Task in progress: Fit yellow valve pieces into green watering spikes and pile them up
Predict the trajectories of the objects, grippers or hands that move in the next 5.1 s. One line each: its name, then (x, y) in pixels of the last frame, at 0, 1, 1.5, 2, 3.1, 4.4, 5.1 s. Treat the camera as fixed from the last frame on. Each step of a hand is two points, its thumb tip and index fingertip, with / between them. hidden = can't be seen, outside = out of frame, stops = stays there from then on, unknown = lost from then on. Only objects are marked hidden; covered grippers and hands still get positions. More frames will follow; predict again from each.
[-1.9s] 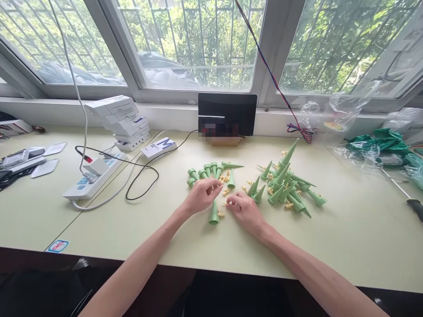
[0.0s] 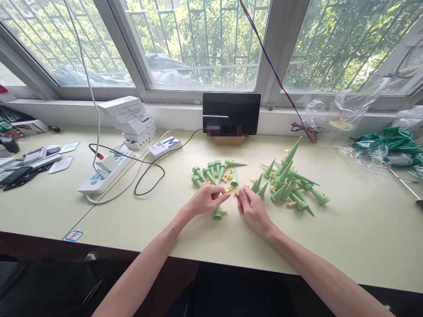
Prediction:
green watering spike: (217, 213) (218, 205) (221, 199) (221, 198) stops
yellow valve piece: (235, 194) (232, 193) (233, 191) (230, 193) (229, 198) stops
left hand: (229, 195)/(222, 203) (228, 213)/(221, 208) (221, 196)/(223, 193) (221, 195)/(224, 190) (223, 199)/(229, 194) (224, 199)/(230, 198) (224, 199)/(229, 198)
right hand: (239, 190)/(238, 201) (234, 196)/(233, 197) (236, 195)/(234, 197) (233, 197)/(232, 198) (231, 199)/(231, 201) (231, 198)/(233, 210) (231, 199)/(233, 212)

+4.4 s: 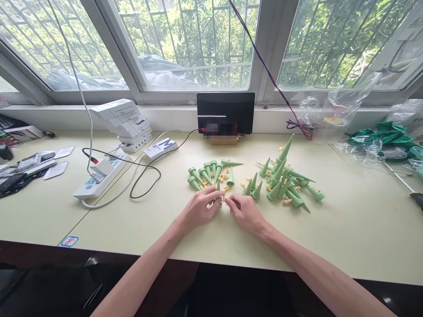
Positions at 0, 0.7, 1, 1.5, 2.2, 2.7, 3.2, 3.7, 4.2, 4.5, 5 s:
right hand: (227, 198)/(229, 210) (226, 199)/(229, 212) (225, 202)/(224, 202) (225, 203)/(224, 205) (226, 200)/(229, 210) (227, 201)/(226, 205) (228, 198)/(230, 211) (227, 200)/(225, 202) (228, 198)/(230, 210) (227, 198)/(227, 207) (228, 200)/(228, 207)

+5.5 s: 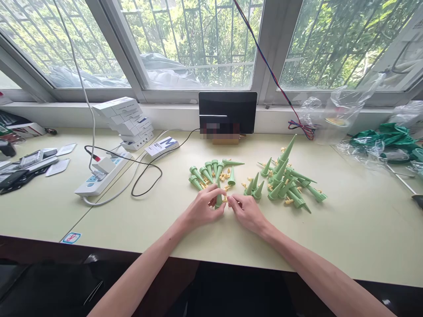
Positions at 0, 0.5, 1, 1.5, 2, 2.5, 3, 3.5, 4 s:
left hand: (223, 203)/(228, 199) (223, 203)/(228, 198) (224, 204)/(228, 199) (224, 205)/(228, 200) (224, 204)/(228, 199) (222, 198)/(227, 191) (226, 199)/(229, 188) (227, 200)/(229, 193) (226, 200)/(228, 194)

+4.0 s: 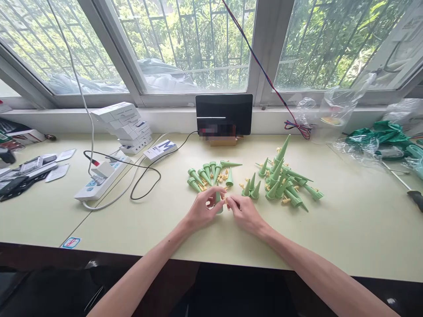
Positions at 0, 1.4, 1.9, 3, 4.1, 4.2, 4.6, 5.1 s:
green watering spike: (219, 200) (218, 199) (216, 202) (241, 177) stops
left hand: (225, 201)/(226, 195) (225, 201)/(228, 191) (218, 197)/(221, 196) (248, 171)/(241, 175) (244, 169)/(243, 176) (237, 165)/(238, 172) (221, 173)/(220, 176) (229, 186)/(231, 179)

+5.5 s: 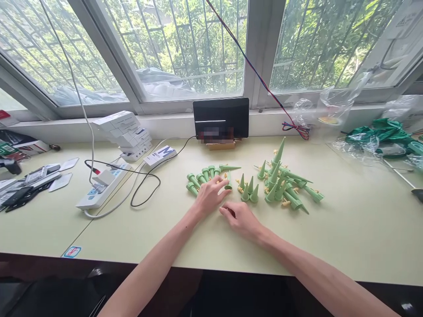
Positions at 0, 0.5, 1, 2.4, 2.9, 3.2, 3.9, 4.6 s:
green watering spike: (228, 182) (229, 182) (228, 182) (222, 203) (223, 206) (222, 206) (213, 203) (202, 196)
left hand: (229, 190)/(230, 184) (231, 190)/(228, 186) (230, 189)/(228, 186) (225, 214)/(223, 209) (223, 216)/(221, 213) (225, 218)/(221, 215) (219, 210)/(213, 196) (213, 201)/(206, 199)
right hand: (222, 209)/(228, 220) (221, 209)/(230, 219) (221, 209)/(229, 220) (223, 202)/(223, 195) (222, 206)/(222, 196) (222, 208)/(222, 198) (227, 207)/(222, 200) (218, 195)/(215, 191)

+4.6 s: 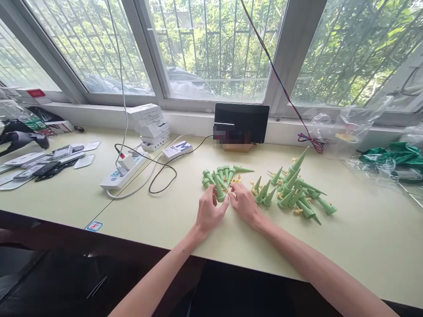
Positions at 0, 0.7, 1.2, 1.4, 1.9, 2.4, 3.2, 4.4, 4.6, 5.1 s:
green watering spike: (219, 190) (221, 191) (222, 191) (221, 192) (229, 193) (231, 193) (231, 195) (234, 200) stops
yellow valve piece: (231, 189) (228, 190) (232, 197) (235, 200) (241, 209) (239, 200) (244, 204) stops
left hand: (227, 197)/(221, 194) (229, 198)/(223, 198) (230, 199)/(224, 198) (229, 199)/(223, 200) (236, 203)/(234, 200) (235, 200)/(238, 198) (234, 200)/(234, 201) (241, 206)/(236, 208) stops
right hand: (230, 193)/(228, 189) (227, 193)/(223, 190) (232, 198)/(225, 200) (231, 201)/(227, 206) (245, 207)/(243, 214) (243, 206)/(238, 204) (246, 204)/(244, 204) (246, 205)/(243, 207) stops

